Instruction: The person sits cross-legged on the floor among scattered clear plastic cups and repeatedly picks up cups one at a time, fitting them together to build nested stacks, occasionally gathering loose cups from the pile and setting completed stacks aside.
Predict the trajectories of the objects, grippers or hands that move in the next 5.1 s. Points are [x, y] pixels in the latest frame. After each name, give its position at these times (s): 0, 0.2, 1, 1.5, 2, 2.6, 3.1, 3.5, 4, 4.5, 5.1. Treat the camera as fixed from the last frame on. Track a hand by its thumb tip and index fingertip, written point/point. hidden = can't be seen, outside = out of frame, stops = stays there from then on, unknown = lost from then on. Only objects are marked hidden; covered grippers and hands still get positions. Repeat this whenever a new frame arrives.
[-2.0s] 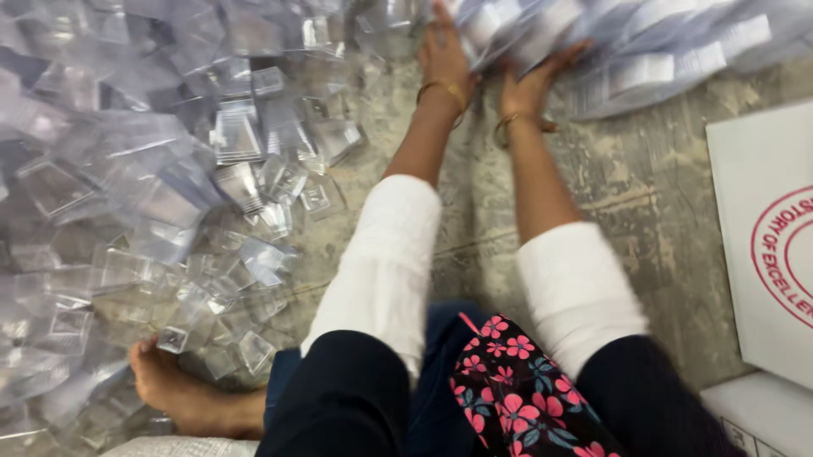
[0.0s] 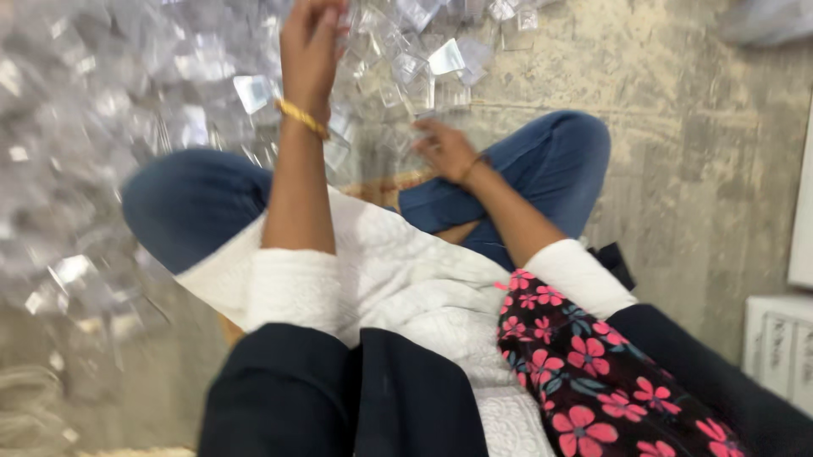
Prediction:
short stack of clear cups: hidden hidden hidden hidden hidden [354, 126] [342, 65] [322, 56] [242, 25] [309, 58] [402, 120]
left hand: [337, 7]/[342, 1] [339, 28]/[343, 11] unknown
right hand: [410, 142]/[408, 128] [451, 110]/[446, 100] [487, 103]/[486, 92] [472, 103]/[475, 97] [520, 117]/[519, 110] [457, 163]/[456, 157] [419, 177]/[417, 171] [417, 173]/[418, 167] [454, 149]/[451, 150] [485, 128]/[482, 128] [438, 137]/[447, 123]

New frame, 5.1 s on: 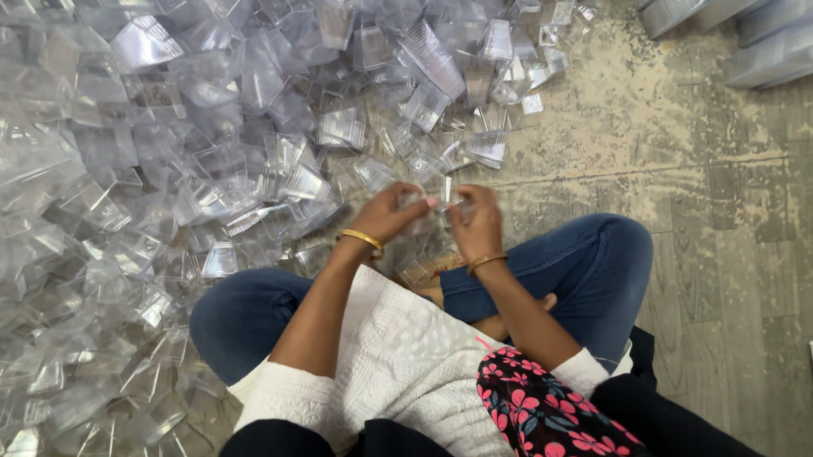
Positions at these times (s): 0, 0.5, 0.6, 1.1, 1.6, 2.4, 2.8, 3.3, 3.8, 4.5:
short stack of clear cups: [413, 206] [407, 196] [399, 197] [413, 206] [413, 207] [462, 219] stops
short stack of clear cups: [486, 147] [486, 147] [486, 147] [486, 147] [486, 147] [489, 145] [462, 176] [457, 180] [454, 181] [448, 176]
left hand: [431, 205]/[418, 194] [419, 184]/[411, 172] [403, 170]/[410, 174] [418, 184]/[419, 175] [400, 174]/[418, 191] [361, 160]/[343, 126] [431, 176]/[426, 151] [421, 174]/[430, 155] [433, 175]/[442, 157] [418, 164]/[425, 136]
right hand: [449, 211]/[456, 197] [442, 188]/[434, 184] [439, 193]/[440, 179] [442, 194]/[437, 182] [435, 228]/[436, 207] [490, 143]/[499, 130] [481, 192]/[482, 173] [485, 196]/[481, 176] [475, 199]/[469, 179] [477, 196]/[475, 170]

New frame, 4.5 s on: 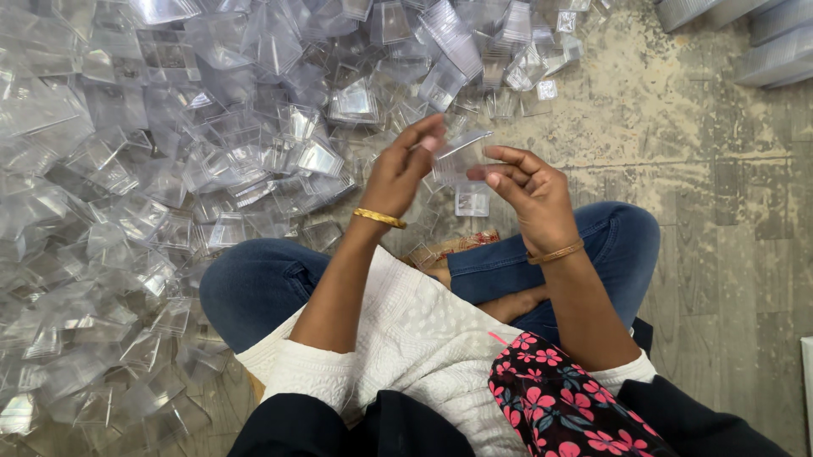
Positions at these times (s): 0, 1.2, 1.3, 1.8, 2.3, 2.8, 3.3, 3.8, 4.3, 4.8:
long stack of clear cups: hidden hidden hidden hidden hidden [422, 146] [408, 145] [394, 143] [380, 142] [414, 156]
left hand: [432, 141]/[440, 114] [429, 146]/[432, 132] [427, 143]/[430, 131] [439, 142]/[442, 135] [430, 135]/[436, 126] [443, 160]/[414, 118] [399, 199]/[404, 171] [431, 205]/[442, 192] [382, 148]/[384, 123] [417, 139]/[423, 135]
right hand: [490, 177]/[488, 151] [494, 169]/[493, 147] [494, 169]/[494, 148] [488, 170]/[484, 148] [498, 168]/[496, 148] [514, 167]/[519, 150] [440, 262]/[451, 220] [412, 260]/[415, 228] [515, 169]/[519, 158] [460, 146]/[460, 137]

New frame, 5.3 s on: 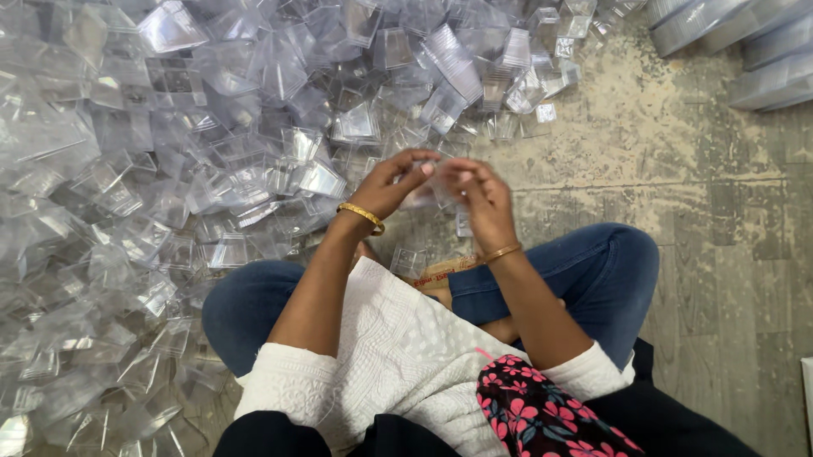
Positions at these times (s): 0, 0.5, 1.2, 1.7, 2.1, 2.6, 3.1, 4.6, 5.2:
long stack of clear cups: [427, 183] [448, 211] [397, 180] [408, 193] [416, 194] [413, 199] [420, 201] [416, 203] [414, 205]
clear plastic cup: hidden hidden [475, 149] [474, 143] [449, 152] [449, 146] [449, 156] [460, 165] [461, 162]
left hand: [429, 169]/[433, 158] [451, 203]/[452, 168] [396, 133]/[396, 147] [418, 155]/[427, 164] [433, 170]/[416, 156] [434, 173]/[413, 140] [441, 166]/[421, 152] [439, 166]/[429, 172] [439, 164]/[432, 175]
right hand: [464, 180]/[457, 169] [467, 198]/[458, 186] [495, 153]/[489, 147] [494, 169]/[495, 153] [489, 175]/[479, 139] [483, 152]/[484, 133] [481, 149]/[476, 146] [495, 168]/[484, 147] [510, 159]/[492, 151]

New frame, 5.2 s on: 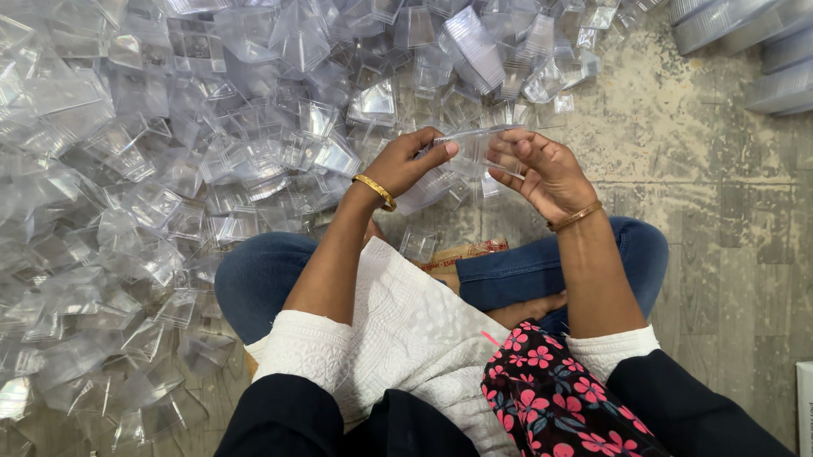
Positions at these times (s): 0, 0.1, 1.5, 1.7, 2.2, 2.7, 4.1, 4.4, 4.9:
long stack of clear cups: [426, 188] [426, 188] [425, 201] [432, 204] [427, 189] [424, 206] [389, 142] [400, 165] [400, 156]
clear plastic cup: [475, 147] [473, 148] [459, 173] [477, 174] [467, 144] [467, 178] hidden hidden hidden
left hand: [454, 148]/[445, 160] [452, 147]/[444, 159] [449, 166]/[433, 168] [461, 172]/[448, 184] [447, 147]/[430, 166] [449, 176]/[440, 184] [384, 98]/[385, 103] [422, 128]/[400, 111] [399, 104]/[410, 112]
right hand: [526, 146]/[507, 138] [527, 144]/[510, 135] [500, 176]/[491, 168] [515, 167]/[496, 162] [522, 185]/[521, 181] [518, 167]/[515, 160] [436, 124]/[442, 119] [485, 106]/[483, 99] [441, 194]/[436, 179]

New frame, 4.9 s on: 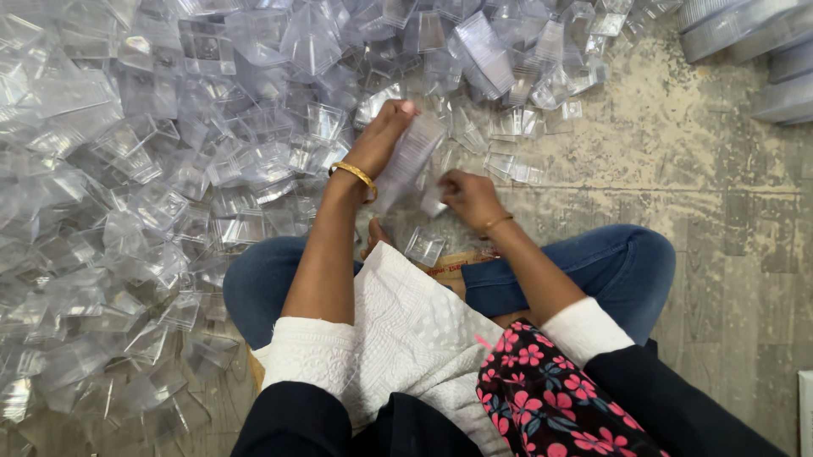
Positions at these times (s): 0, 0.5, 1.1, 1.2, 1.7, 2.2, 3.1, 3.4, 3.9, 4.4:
long stack of clear cups: [409, 160] [423, 165] [429, 170] [434, 162] [424, 142] [543, 180] [743, 91] stops
a few nested clear cups: hidden hidden hidden hidden hidden hidden hidden [494, 142] [430, 152] [435, 149]
left hand: [406, 107]/[417, 115] [420, 111]/[436, 112] [428, 120]/[444, 108] [419, 110]/[439, 98] [378, 97]/[420, 86] [407, 114]/[424, 105] [415, 128]/[428, 122] [460, 153]/[461, 135] [442, 133]/[429, 140] [441, 122]/[436, 126]
right hand: [445, 197]/[441, 182] [493, 115]/[483, 106] [487, 144]/[477, 130] [502, 129]/[499, 96] [420, 213]/[454, 144] [562, 210]/[522, 148] [526, 111]/[534, 107] [515, 140]/[505, 148] [510, 136]/[512, 128] [476, 91]/[475, 81]

